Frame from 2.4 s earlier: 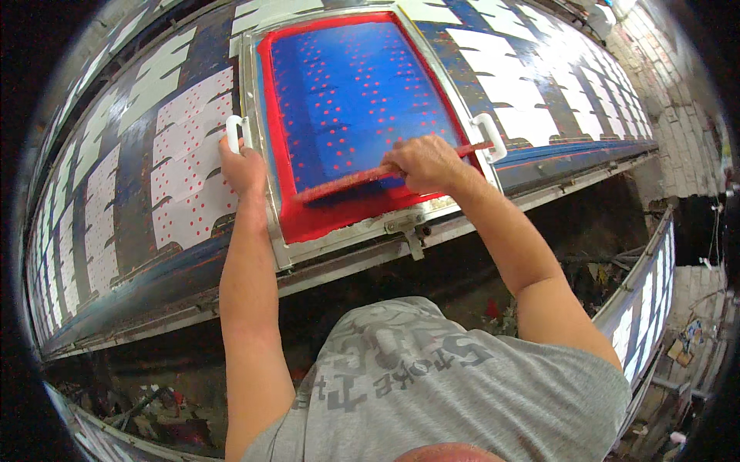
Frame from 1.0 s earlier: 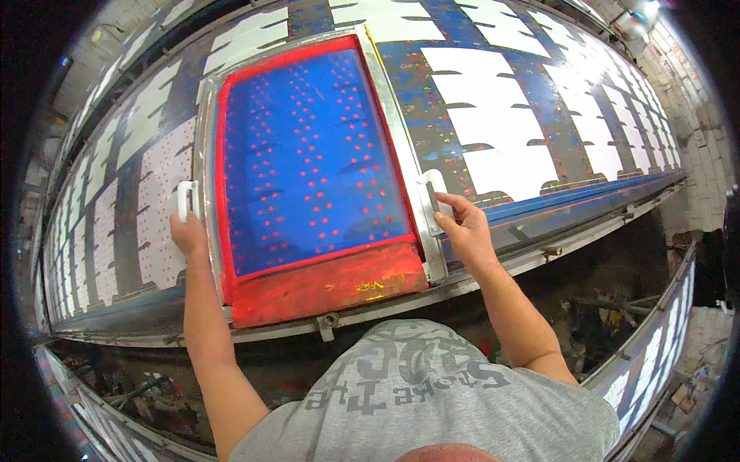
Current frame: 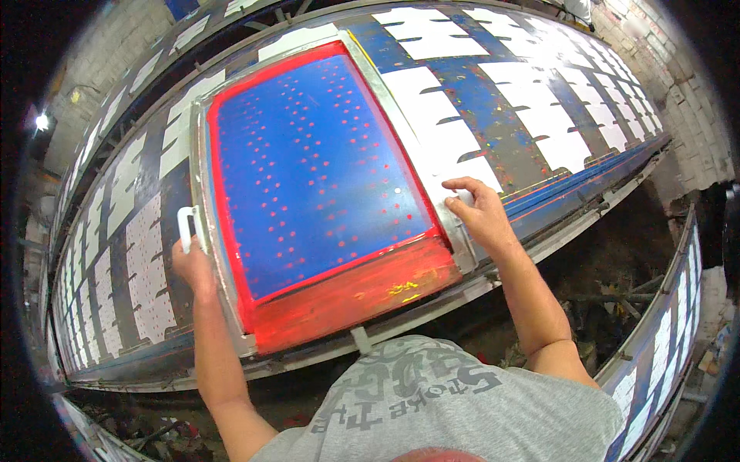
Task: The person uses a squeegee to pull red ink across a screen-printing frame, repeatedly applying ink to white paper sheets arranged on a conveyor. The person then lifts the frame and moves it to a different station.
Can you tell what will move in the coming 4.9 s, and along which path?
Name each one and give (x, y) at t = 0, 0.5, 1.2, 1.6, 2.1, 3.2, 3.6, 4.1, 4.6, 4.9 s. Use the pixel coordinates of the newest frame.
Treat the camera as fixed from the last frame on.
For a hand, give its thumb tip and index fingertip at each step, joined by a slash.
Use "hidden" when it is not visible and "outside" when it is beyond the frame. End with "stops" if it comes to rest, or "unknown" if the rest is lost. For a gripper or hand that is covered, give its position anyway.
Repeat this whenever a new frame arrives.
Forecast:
metal screen-printing frame with blue mesh and white handles: (318, 179) (410, 154) (403, 169) (417, 162) (415, 163) (412, 163) (403, 162) (406, 165) (414, 165) (414, 162)
red ink-stained squeegee: (356, 295) (467, 253) (470, 262) (464, 250) (460, 238) (397, 113) (369, 69) (372, 70) (414, 137) (450, 202)
left hand: (194, 239)/(189, 237) (274, 209)/(269, 208) (289, 218)/(281, 217) (304, 205)/(289, 201) (312, 202)/(291, 190) (308, 217)/(285, 205) (310, 222)/(283, 210) (308, 224)/(281, 212) (306, 211)/(283, 201) (306, 205)/(287, 194)
right hand: (447, 202)/(445, 187) (526, 178)/(521, 171) (520, 240)/(518, 215) (500, 253)/(482, 237) (483, 234)/(471, 227) (404, 111)/(395, 109) (375, 65)/(364, 62) (382, 67)/(377, 65) (424, 135)/(411, 132) (459, 199)/(446, 195)

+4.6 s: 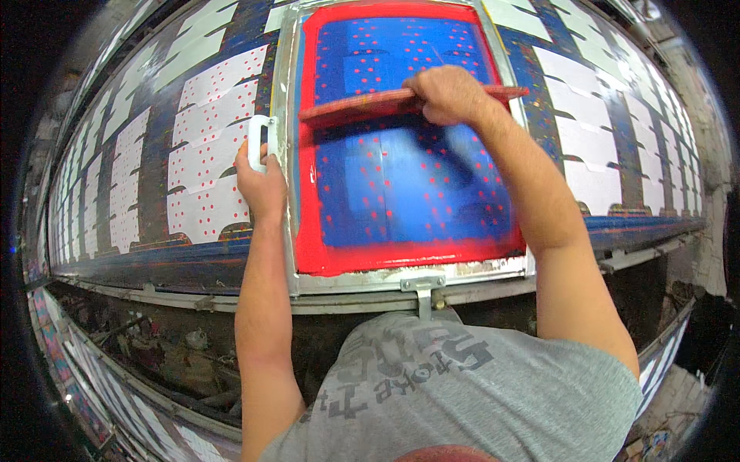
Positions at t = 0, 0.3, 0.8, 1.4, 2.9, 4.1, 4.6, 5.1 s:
metal screen-printing frame with blue mesh and white handles: (407, 133) (407, 130) (412, 130) (391, 124) (576, 135) (567, 142) (578, 139) (577, 142)
red ink-stained squeegee: (414, 102) (424, 193) (425, 267) (442, 269) (592, 242) (577, 242) (592, 228) (589, 229)
left hand: (269, 156)/(248, 140) (272, 149)/(255, 132) (266, 141)/(253, 128) (248, 150)/(238, 142) (443, 119)/(434, 112) (482, 135)/(472, 125) (494, 134)/(478, 111) (493, 137)/(478, 113)
right hand: (428, 103)/(415, 94) (439, 193)/(425, 183) (411, 284)/(418, 252) (503, 240)/(515, 215) (630, 197)/(628, 186) (604, 262)/(605, 246) (608, 235)/(601, 223) (607, 236)/(601, 222)

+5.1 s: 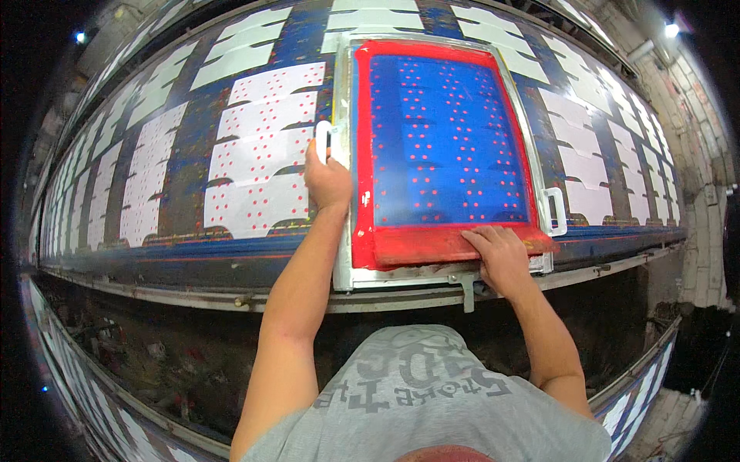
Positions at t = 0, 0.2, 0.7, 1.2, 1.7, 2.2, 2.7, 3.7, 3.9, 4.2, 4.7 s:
metal screen-printing frame with blue mesh and white handles: (442, 148) (442, 149) (435, 149) (432, 146) (438, 156) (444, 152) (442, 152) (456, 148) (461, 148) (496, 144) (566, 158)
red ink-stained squeegee: (460, 245) (457, 190) (440, 59) (435, 44) (449, 95) (465, 223) (467, 263) (472, 265) (479, 263) (522, 253) (588, 246)
left hand: (330, 159)/(314, 140) (323, 163)/(311, 144) (317, 170)/(304, 151) (316, 173)/(300, 156) (317, 164)/(304, 148) (321, 155)/(308, 137) (316, 150)/(303, 135) (298, 162)/(290, 157) (296, 161)/(289, 156) (322, 140)/(315, 136) (458, 142)/(452, 135)
right hand: (485, 251)/(469, 233) (477, 197)/(464, 181) (446, 69)/(436, 62) (444, 49)/(439, 45) (455, 99)/(444, 93) (480, 224)/(465, 213) (476, 275)/(461, 253) (544, 218)/(543, 202) (553, 216)/(551, 200) (579, 207)/(579, 192) (615, 211)/(612, 203)

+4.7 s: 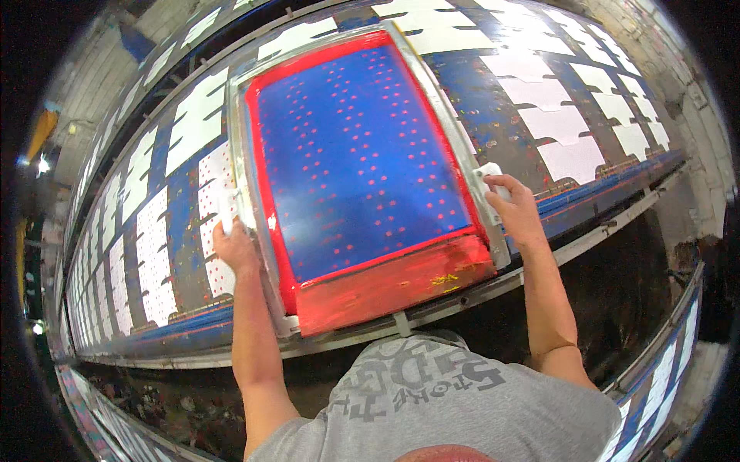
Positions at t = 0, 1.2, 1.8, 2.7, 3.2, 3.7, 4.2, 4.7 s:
metal screen-printing frame with blue mesh and white handles: (356, 167) (397, 169) (387, 165) (391, 164) (390, 166) (390, 165) (401, 172) (403, 169)
red ink-stained squeegee: (397, 285) (432, 278) (424, 266) (401, 162) (358, 68) (359, 66) (389, 133) (432, 245)
left hand: (236, 220)/(231, 216) (283, 217)/(272, 216) (294, 205)/(279, 200) (291, 214)/(273, 205) (289, 225)/(268, 216) (288, 226)/(268, 218) (286, 215)/(267, 207) (287, 205)/(268, 197)
right hand: (489, 196)/(487, 182) (491, 286)/(473, 264) (455, 259)/(433, 249) (415, 164)/(400, 158) (364, 69)/(355, 66) (368, 62)/(366, 60) (399, 128)/(388, 126) (448, 240)/(429, 235)

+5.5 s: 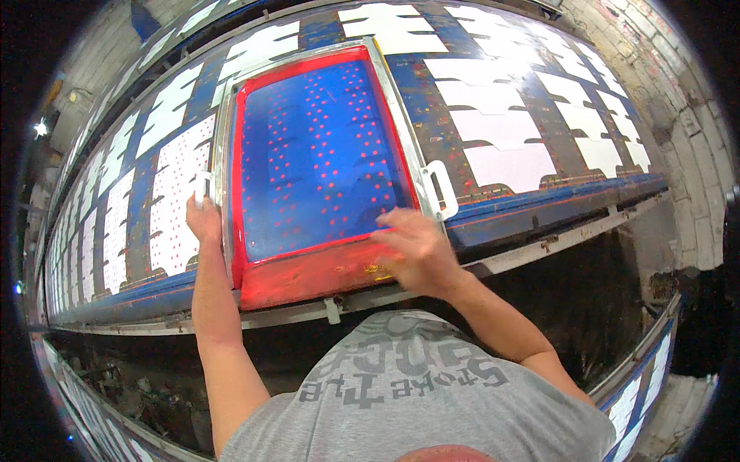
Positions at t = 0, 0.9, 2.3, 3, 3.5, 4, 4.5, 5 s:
metal screen-printing frame with blue mesh and white handles: (318, 164) (329, 154) (494, 129) (481, 135) (483, 131) (492, 139) (485, 140) (477, 138)
red ink-stained squeegee: (330, 273) (344, 264) (532, 219) (518, 222) (526, 199) (530, 220) (500, 125) (463, 48)
left hand: (206, 196)/(197, 193) (201, 196)/(196, 191) (378, 142)/(364, 137) (383, 148)/(369, 142) (388, 144)/(371, 135) (391, 148)/(374, 131) (387, 154)/(372, 137) (385, 159)/(367, 144)
right hand: (382, 263)/(380, 236) (443, 191)/(442, 175) (580, 175)/(575, 168) (557, 231)/(549, 217) (549, 196)/(535, 191) (549, 219)/(535, 208) (505, 128)/(493, 119) (455, 52)/(442, 46)

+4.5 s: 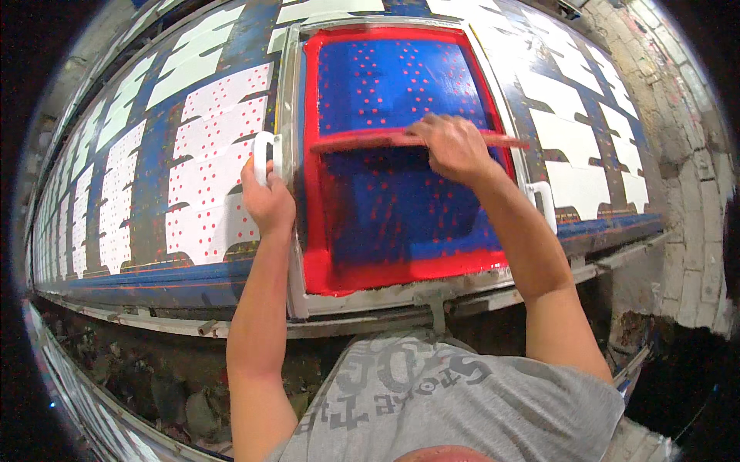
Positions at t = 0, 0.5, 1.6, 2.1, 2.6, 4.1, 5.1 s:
metal screen-printing frame with blue mesh and white handles: (405, 156) (397, 151) (404, 156) (411, 154) (409, 145) (456, 137) (575, 157)
red ink-stained squeegee: (416, 142) (392, 35) (408, 100) (432, 243) (435, 277) (460, 270) (575, 249)
left hand: (270, 175)/(256, 156) (265, 183)/(247, 166) (262, 174)/(248, 159) (269, 162)/(255, 148) (264, 158)/(249, 147) (257, 150)/(250, 148) (471, 138)/(457, 132)
right hand: (431, 143)/(415, 131) (400, 37)/(385, 29) (416, 96)/(403, 90) (446, 246)/(431, 235) (423, 302)/(424, 274) (571, 205)/(567, 189) (620, 207)/(617, 198)

